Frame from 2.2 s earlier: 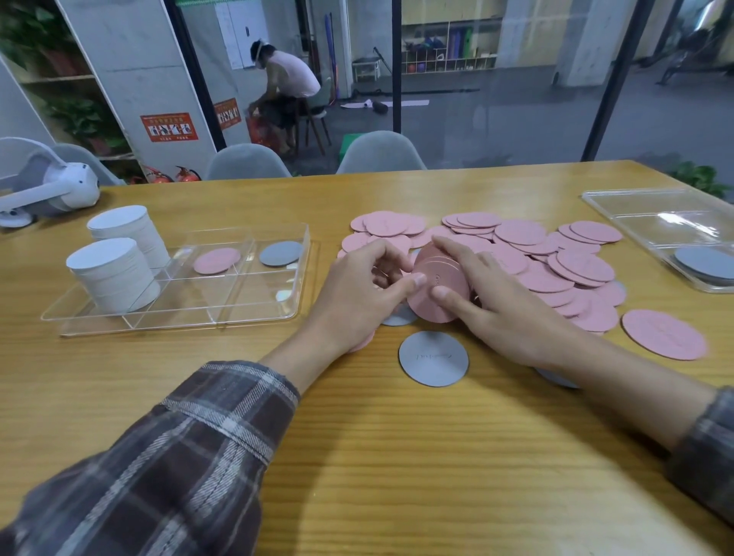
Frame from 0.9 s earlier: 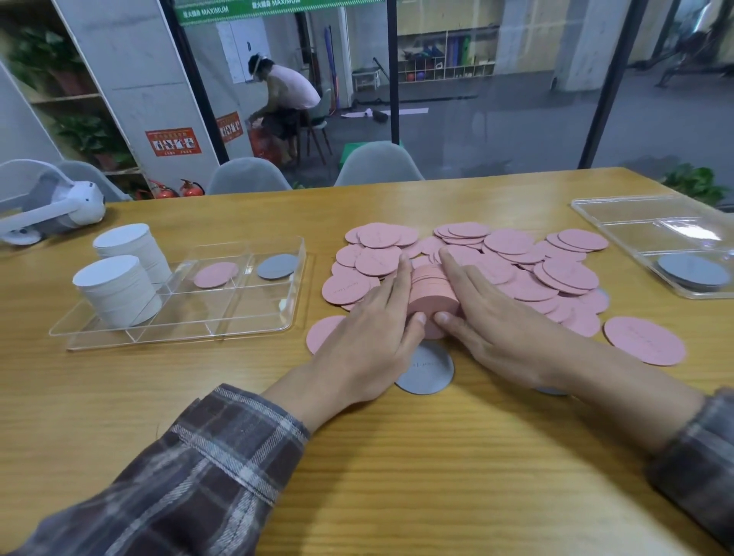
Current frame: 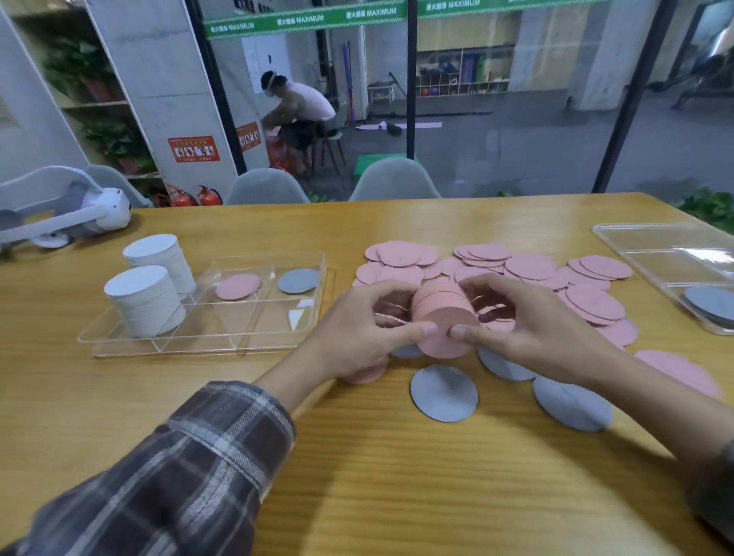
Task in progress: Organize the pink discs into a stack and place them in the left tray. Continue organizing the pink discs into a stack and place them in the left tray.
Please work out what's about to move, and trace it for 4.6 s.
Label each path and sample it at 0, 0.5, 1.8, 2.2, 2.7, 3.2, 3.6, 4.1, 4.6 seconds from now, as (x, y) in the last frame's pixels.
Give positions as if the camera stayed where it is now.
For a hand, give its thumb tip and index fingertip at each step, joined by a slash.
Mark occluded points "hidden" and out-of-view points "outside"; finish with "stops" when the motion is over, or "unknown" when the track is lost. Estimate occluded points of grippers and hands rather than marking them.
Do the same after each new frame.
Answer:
stack of pink discs: (444, 320) (323, 282) (241, 273) (242, 274) (233, 271) stops
pink disc: (367, 370) (367, 370) (367, 370) (367, 370) (367, 370) (367, 370) (359, 357) (367, 354) (414, 322)
pink disc: hidden hidden hidden hidden hidden hidden hidden (351, 378) (362, 365)
left hand: (429, 328)/(425, 294) (304, 274)/(305, 265) (215, 256)/(217, 269) (221, 249)/(210, 253) (328, 241)/(329, 230) (404, 303)/(405, 300) (372, 366)/(374, 336) (380, 345)/(376, 329) (385, 350)/(371, 328)
right hand: (454, 333)/(453, 290) (323, 279)/(326, 265) (236, 251)/(260, 267) (241, 246)/(252, 257) (345, 248)/(342, 242) (437, 311)/(425, 288) (422, 325)/(412, 298) (413, 329)/(407, 309) (421, 316)/(432, 327)

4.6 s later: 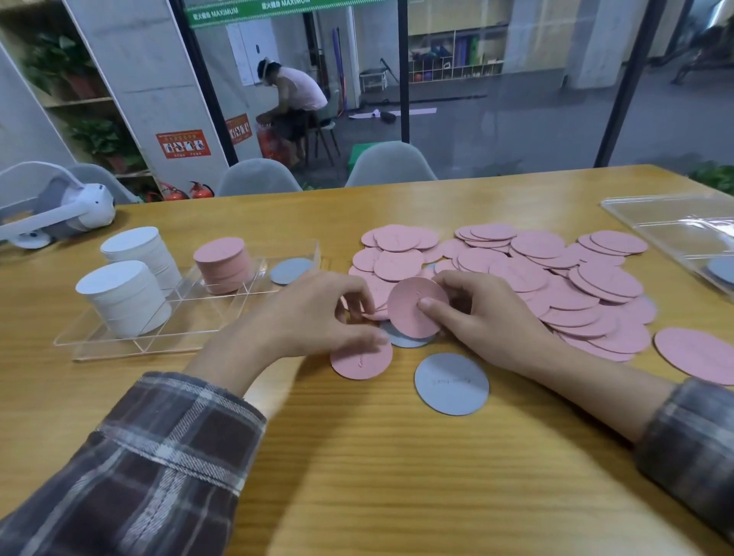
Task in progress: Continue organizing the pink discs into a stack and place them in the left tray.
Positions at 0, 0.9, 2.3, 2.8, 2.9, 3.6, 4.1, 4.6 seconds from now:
stack of pink discs: (416, 307) (410, 311) (476, 296) (474, 290) (484, 287) (480, 297) (474, 297) (480, 295)
pink disc: (361, 357) (408, 312) hidden hidden hidden hidden hidden hidden
pink disc: hidden hidden hidden (433, 315) (431, 313) (462, 302) hidden hidden
left hand: (386, 339)/(370, 317) (408, 295)/(398, 279) (429, 294)/(422, 288) (435, 300)/(424, 291) (438, 318)/(420, 293) (441, 293)/(436, 282) (429, 303)/(411, 295) (405, 312)/(406, 291)
right hand: (424, 301)/(437, 312) (416, 304)/(411, 297) (498, 278)/(474, 279) (486, 285)/(475, 273) (494, 281)/(484, 267) (494, 273)/(469, 281) (482, 288)/(469, 273) (489, 286)/(475, 270)

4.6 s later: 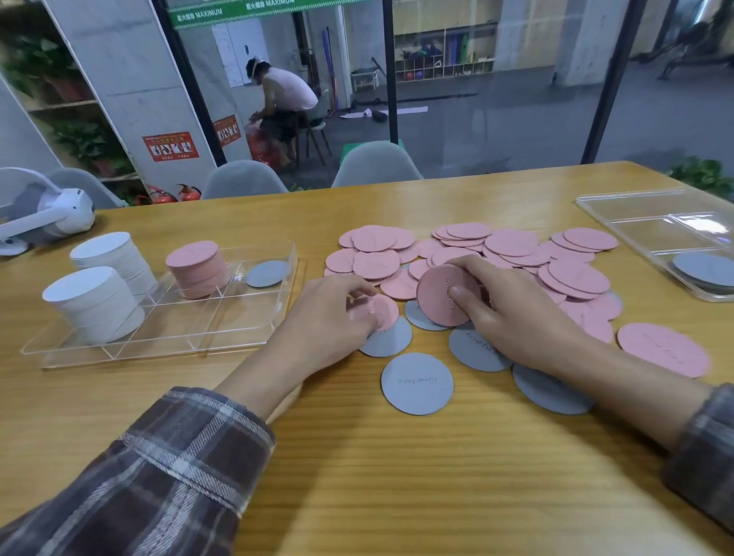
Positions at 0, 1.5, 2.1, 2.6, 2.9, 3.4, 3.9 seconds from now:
stack of pink discs: (447, 295) (448, 292) (462, 282) (459, 281) (463, 279) (449, 291) (442, 292)
pink disc: (376, 264) (378, 263) (394, 304) (402, 312) (414, 306) (425, 297) hidden
left hand: (376, 313)/(377, 291) (390, 284)/(373, 252) (403, 311)/(398, 297) (414, 327)/(402, 290) (402, 309)/(412, 271) (410, 289)/(403, 267) (414, 287)/(408, 272)
right hand: (455, 285)/(443, 269) (457, 282)/(443, 268) (471, 273)/(462, 254) (473, 271)/(455, 250) (476, 269)/(458, 247) (465, 273)/(436, 258) (455, 285)/(432, 261)

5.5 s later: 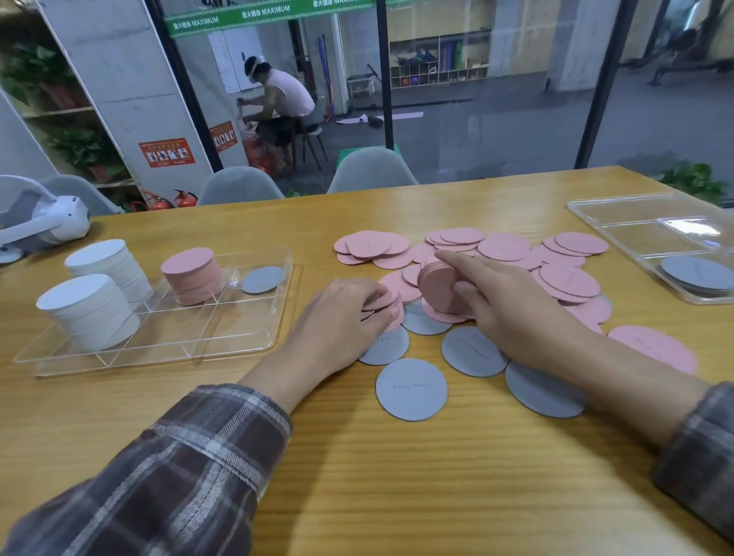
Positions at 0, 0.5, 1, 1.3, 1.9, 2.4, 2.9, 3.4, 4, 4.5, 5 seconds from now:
stack of pink discs: (445, 287) (452, 283) (448, 286) (438, 294) (445, 289) (445, 289) (437, 290) (436, 289) (449, 286) (432, 302) (438, 285)
pink disc: (382, 300) (387, 308) (406, 312) (423, 303) hidden hidden hidden hidden hidden hidden hidden
pink disc: hidden hidden hidden hidden (382, 313) (393, 329) (420, 315) hidden hidden hidden hidden
pink disc: hidden hidden hidden hidden hidden hidden hidden (384, 310) (388, 320) (420, 313) hidden
left hand: (392, 306)/(386, 300) (392, 309)/(390, 285) (395, 303)/(401, 275) (405, 295)/(400, 288) (387, 303)/(371, 289) (395, 318)/(387, 289) (407, 297)/(401, 294) (399, 282)/(383, 291) (388, 307)/(380, 298) (413, 304)/(402, 285) (408, 313)/(382, 297)
right hand: (460, 283)/(437, 251) (467, 278)/(449, 243) (461, 278)/(445, 244) (458, 279)/(430, 259) (458, 281)/(445, 243) (457, 284)/(445, 246) (453, 282)/(428, 256) (448, 281)/(435, 243) (462, 281)/(449, 248) (448, 287)/(423, 266) (455, 283)/(436, 243)

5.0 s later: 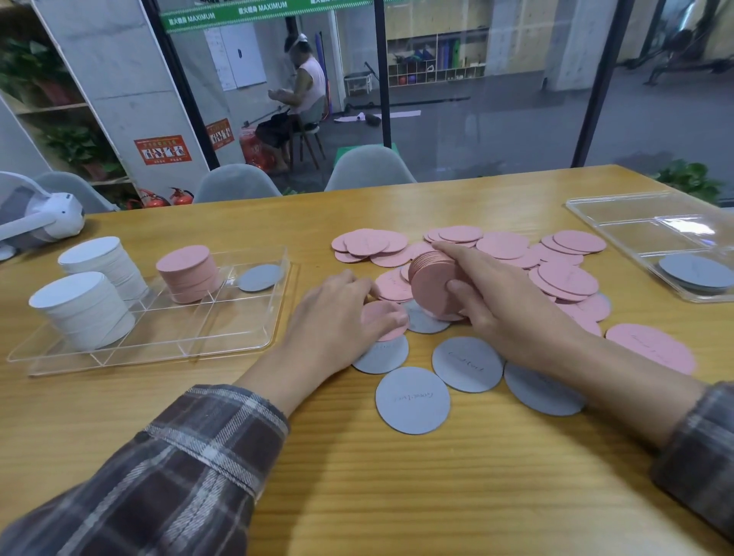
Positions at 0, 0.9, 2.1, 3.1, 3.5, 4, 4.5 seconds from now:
stack of pink discs: (437, 283) (431, 299) (453, 279) (451, 284) (451, 283) (431, 298) (446, 280)
pink disc: (385, 320) (416, 313) hidden hidden hidden hidden hidden
pink disc: hidden hidden (392, 304) (394, 308) (402, 307) (427, 307) hidden
left hand: (406, 311)/(380, 295) (415, 309)/(406, 295) (391, 310)/(389, 312) (403, 315)/(395, 295) (399, 314)/(405, 277) (421, 307)/(410, 278) (399, 307)/(386, 287)
right hand: (454, 281)/(435, 241) (456, 287)/(425, 258) (467, 277)/(450, 236) (462, 277)/(449, 236) (462, 277)/(448, 236) (445, 281)/(423, 255) (454, 283)/(445, 234)

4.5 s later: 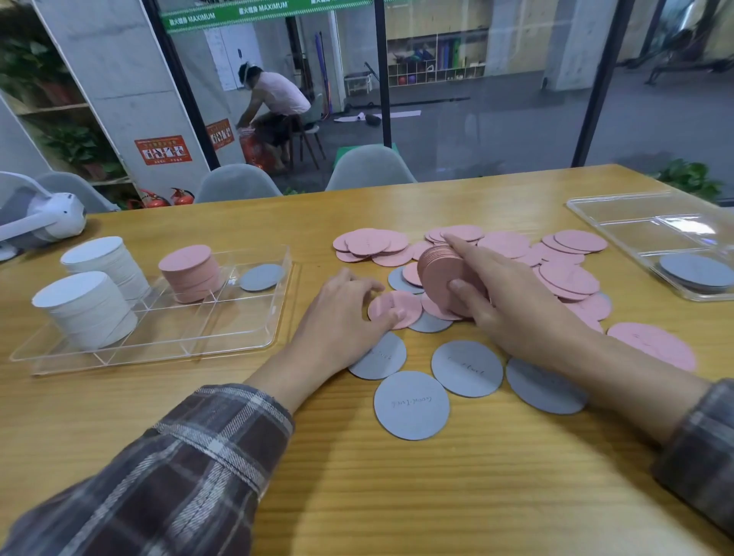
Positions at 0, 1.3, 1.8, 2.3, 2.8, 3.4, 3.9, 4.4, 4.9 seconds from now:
stack of pink discs: (447, 280) (432, 297) (429, 291) (457, 284) (498, 268) (489, 269) (463, 285) stops
pink disc: (396, 310) (433, 302) hidden hidden hidden hidden hidden hidden hidden
pink disc: hidden hidden hidden (439, 309) (446, 304) (433, 305) (458, 291) hidden hidden
left hand: (401, 306)/(388, 287) (418, 291)/(406, 277) (406, 295)/(401, 312) (414, 308)/(411, 287) (475, 318)/(440, 295) (416, 300)/(433, 294) (444, 293)/(430, 284) (450, 288)/(431, 277) (447, 287)/(437, 266)
right hand: (456, 282)/(447, 233) (433, 295)/(429, 249) (440, 295)/(435, 243) (467, 278)/(458, 260) (508, 261)/(501, 235) (501, 262)/(497, 225) (487, 267)/(467, 235) (469, 284)/(461, 240) (476, 285)/(463, 240)

